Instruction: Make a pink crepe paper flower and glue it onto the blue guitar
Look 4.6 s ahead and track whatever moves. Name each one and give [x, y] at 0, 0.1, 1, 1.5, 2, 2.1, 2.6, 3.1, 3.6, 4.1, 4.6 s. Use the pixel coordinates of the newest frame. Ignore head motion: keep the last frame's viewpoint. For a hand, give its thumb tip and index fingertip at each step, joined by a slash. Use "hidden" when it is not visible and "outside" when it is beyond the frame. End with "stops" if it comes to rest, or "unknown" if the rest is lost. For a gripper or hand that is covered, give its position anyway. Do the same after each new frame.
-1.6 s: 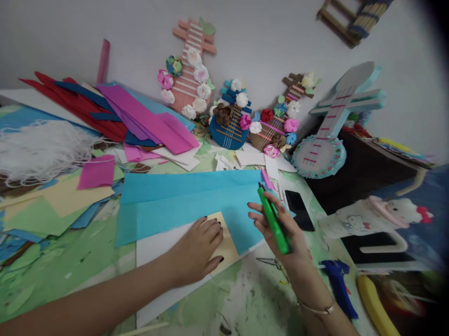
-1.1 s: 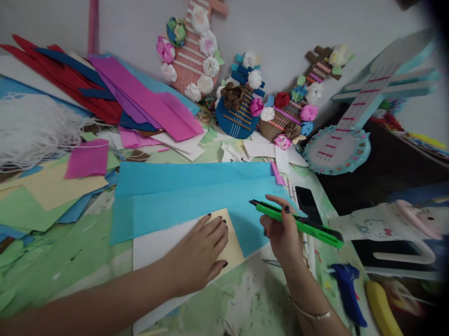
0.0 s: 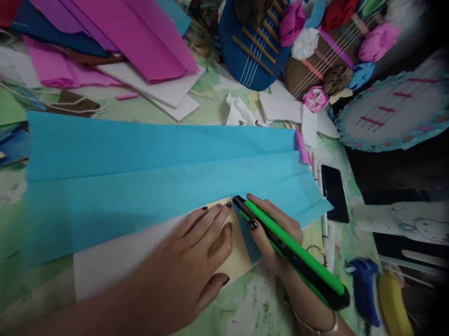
green utility knife: [288, 248] [287, 248] [281, 247] [277, 252] [275, 254] stops
right hand: [254, 219]/[249, 199] [255, 217]/[248, 198] [249, 218]/[245, 197] [247, 219]/[242, 200] stops

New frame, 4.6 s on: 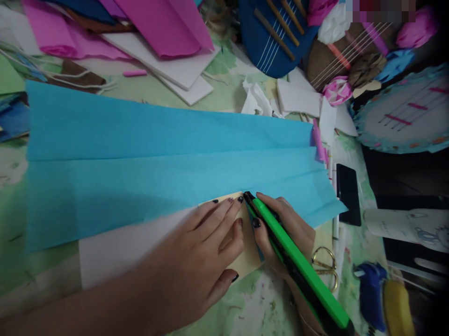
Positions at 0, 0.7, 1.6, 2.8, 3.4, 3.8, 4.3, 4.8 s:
green utility knife: [293, 259] [294, 261] [297, 265] [306, 275] [309, 279] [311, 282] [311, 282] [304, 278]
left hand: [238, 270]/[243, 230] [238, 272]/[242, 232] [238, 272]/[241, 230] [238, 274]/[241, 230] [238, 274]/[242, 230] [239, 273]/[246, 221] stops
right hand: [260, 219]/[256, 196] [260, 220]/[258, 199] [262, 222]/[261, 202] [267, 227]/[264, 208] [266, 230]/[263, 210] [267, 231]/[263, 211] [267, 235]/[263, 218] [268, 238]/[263, 225]

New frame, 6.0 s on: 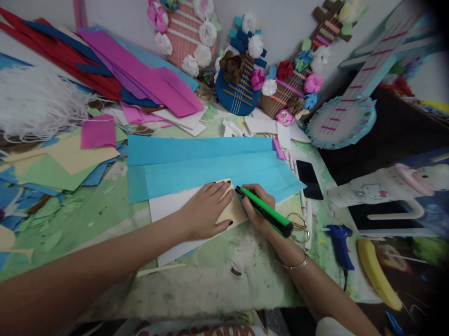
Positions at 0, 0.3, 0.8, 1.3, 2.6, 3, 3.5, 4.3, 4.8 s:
green utility knife: [264, 210] [263, 211] [264, 213] [265, 215] [267, 219] [267, 219] [269, 221] [269, 221] [270, 227]
right hand: [245, 197]/[242, 190] [245, 198]/[242, 190] [245, 199]/[243, 192] [246, 201]/[243, 192] [247, 203]/[244, 195] [247, 204]/[244, 195] [248, 204]/[245, 196] [248, 206]/[245, 196] [251, 210]/[247, 199]

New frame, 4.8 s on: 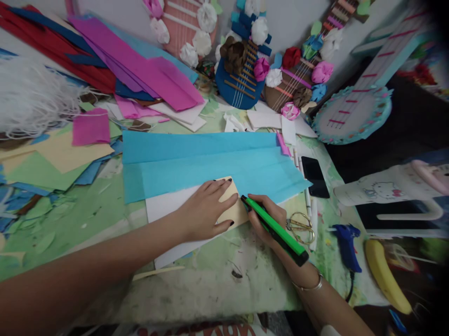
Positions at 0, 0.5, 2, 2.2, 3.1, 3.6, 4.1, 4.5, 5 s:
green utility knife: [274, 229] [276, 230] [286, 238] [286, 238] [289, 241] [290, 244] [292, 245] [294, 246] [306, 240]
right hand: [253, 210]/[249, 199] [255, 211]/[250, 201] [260, 217]/[255, 208] [261, 217]/[255, 208] [263, 221]/[256, 212] [263, 223]/[256, 215] [263, 224]/[257, 216] [264, 225]/[257, 217] [268, 219]/[262, 211]

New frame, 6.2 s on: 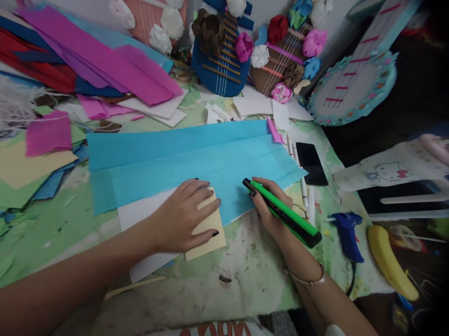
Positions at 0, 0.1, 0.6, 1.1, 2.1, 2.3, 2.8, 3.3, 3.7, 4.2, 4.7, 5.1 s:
green utility knife: [282, 212] [281, 213] [257, 220] [251, 216] [250, 214] [252, 215] [272, 218] [273, 217] [274, 217] [296, 203] [288, 200] [286, 199]
pale yellow paper square: [203, 224] [201, 227] [201, 224] [201, 220] [201, 220] [200, 221] [199, 222] [203, 218] [212, 201] stops
left hand: [212, 227]/[220, 205] [212, 226]/[214, 211] [221, 261]/[230, 212] [219, 259]/[230, 212] [217, 255]/[230, 212] [214, 250]/[226, 210] [206, 253]/[218, 202] [204, 239]/[221, 199] [220, 221]/[222, 189] [213, 227]/[220, 195] [217, 223]/[217, 205] [219, 223]/[220, 201]
right hand: [254, 192]/[253, 182] [254, 193]/[254, 181] [247, 200]/[239, 190] [250, 201]/[240, 192] [256, 200]/[241, 191] [253, 203]/[244, 192] [255, 205]/[248, 187] [256, 203]/[248, 184] [256, 201]/[251, 181] [264, 191]/[254, 179] [257, 191]/[250, 180] [254, 192]/[249, 179]

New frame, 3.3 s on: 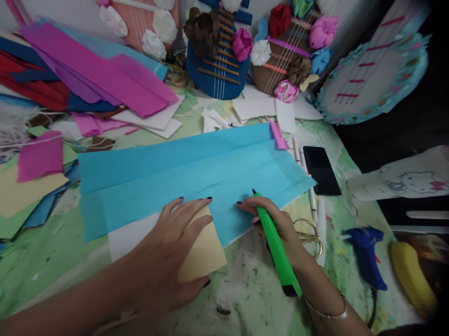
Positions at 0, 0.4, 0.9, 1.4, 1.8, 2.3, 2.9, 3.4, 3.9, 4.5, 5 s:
green utility knife: [276, 244] [276, 245] [302, 233] [293, 226] [291, 225] [287, 227] [283, 227] [281, 227] [275, 233] [265, 247] [257, 250]
pale yellow paper square: [197, 244] [208, 221] stops
left hand: [198, 268]/[216, 223] [217, 244]/[219, 208] [210, 252]/[216, 215] [214, 246]/[214, 226] [216, 246]/[217, 222] [218, 245]/[222, 215] [214, 247]/[225, 209] [218, 246]/[224, 210] stops
right hand: [256, 223]/[247, 204] [256, 222]/[250, 200] [264, 214]/[253, 199] [257, 212]/[249, 199] [254, 213]/[248, 198] [251, 215]/[246, 199] [255, 215]/[244, 203] [254, 216]/[243, 203] [248, 223]/[239, 206] [242, 226]/[231, 209] [239, 230]/[229, 208]

